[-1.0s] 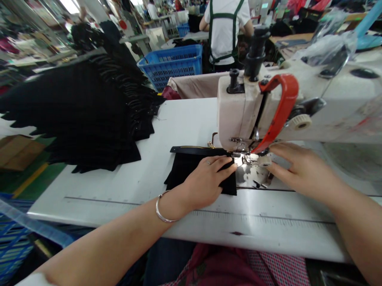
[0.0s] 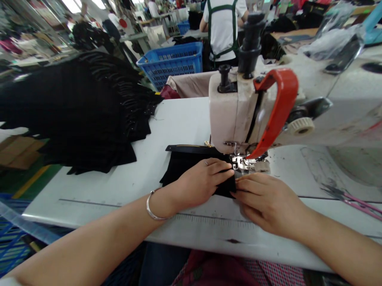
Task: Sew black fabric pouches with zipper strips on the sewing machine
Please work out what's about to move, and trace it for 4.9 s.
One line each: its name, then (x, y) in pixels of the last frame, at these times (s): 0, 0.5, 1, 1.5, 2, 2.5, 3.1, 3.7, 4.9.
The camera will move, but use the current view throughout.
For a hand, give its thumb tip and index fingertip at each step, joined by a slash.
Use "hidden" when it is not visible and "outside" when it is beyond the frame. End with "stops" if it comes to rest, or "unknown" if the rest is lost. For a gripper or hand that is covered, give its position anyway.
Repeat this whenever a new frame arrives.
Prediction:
black fabric pouch with zipper strip: (197, 167) (198, 166) (200, 166) (200, 166) (198, 164) (199, 161) (199, 162) (197, 150) (189, 174)
left hand: (220, 181)/(233, 177) (232, 189)/(236, 184) (228, 186)/(234, 187) (223, 178)/(228, 178) (228, 186)/(234, 180) (227, 183)/(232, 184) (226, 188)/(233, 187) (225, 168)/(230, 169) (222, 165)/(226, 166)
right hand: (242, 202)/(232, 199) (242, 201)/(233, 197) (243, 201)/(237, 197) (241, 200)/(235, 194) (240, 202)/(231, 193) (244, 199)/(236, 193) (245, 199)/(231, 187) (240, 183)/(232, 170) (241, 182)/(231, 172)

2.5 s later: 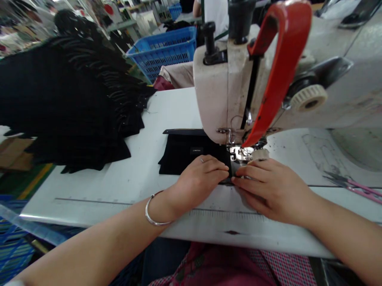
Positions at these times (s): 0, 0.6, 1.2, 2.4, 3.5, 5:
black fabric pouch with zipper strip: (195, 154) (195, 155) (192, 142) (184, 168) (198, 197) (205, 190)
left hand: (224, 176)/(230, 177) (223, 180)/(231, 179) (222, 160)/(228, 161) (220, 157)/(224, 158) (207, 162)/(223, 150) (209, 170)/(223, 163)
right hand: (243, 191)/(234, 185) (243, 191)/(229, 180) (239, 174)/(229, 162) (240, 174)/(229, 164) (233, 191)/(219, 176) unknown

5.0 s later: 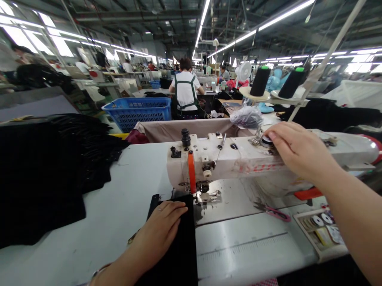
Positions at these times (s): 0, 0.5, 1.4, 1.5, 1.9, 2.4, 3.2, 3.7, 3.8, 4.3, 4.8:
right hand: (272, 136)/(266, 141) (263, 141)/(273, 145) (272, 135)/(264, 135) (271, 136)/(264, 137) (267, 132)/(263, 135) (268, 134)/(262, 136) (266, 133)/(258, 127) (267, 132)/(257, 127) (270, 133)/(258, 133) (264, 131)/(257, 123) (264, 133)/(259, 124)

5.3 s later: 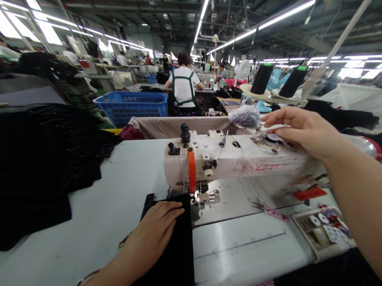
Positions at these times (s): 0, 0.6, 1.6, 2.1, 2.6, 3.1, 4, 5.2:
black fabric pouch with zipper strip: (168, 243) (168, 243) (169, 244) (166, 250) (165, 240) (163, 243) (163, 252) (167, 257)
left hand: (173, 221)/(185, 211) (173, 221)/(186, 211) (173, 220)/(186, 211) outside/(194, 280) (149, 281)/(159, 273) (149, 275)/(152, 273) (132, 280)/(132, 283) (181, 221)/(193, 216)
right hand: (270, 131)/(266, 126) (277, 131)/(270, 131) (289, 125)/(278, 120) outside (194, 251)/(189, 231) (192, 245)/(187, 232) (191, 238)/(185, 237) (201, 236)/(191, 235)

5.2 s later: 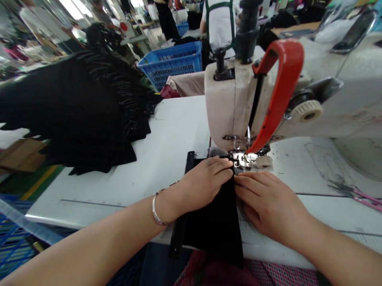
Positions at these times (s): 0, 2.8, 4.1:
black fabric pouch with zipper strip: (209, 207) (207, 210) (212, 195)
right hand: (245, 199)/(233, 194) (237, 238)/(230, 233) (252, 266)/(239, 256)

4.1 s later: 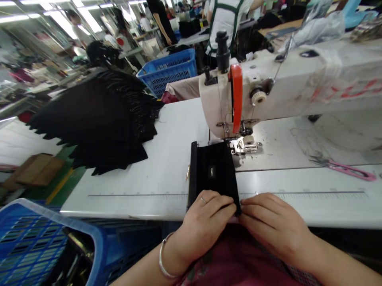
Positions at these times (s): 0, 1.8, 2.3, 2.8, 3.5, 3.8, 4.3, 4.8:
left hand: (231, 214)/(238, 210) (211, 184)/(214, 184) (221, 177)/(231, 169) (219, 172)/(231, 171) (225, 172)/(233, 169) (223, 172)/(231, 165) (236, 208)/(239, 186) (227, 204)/(238, 200)

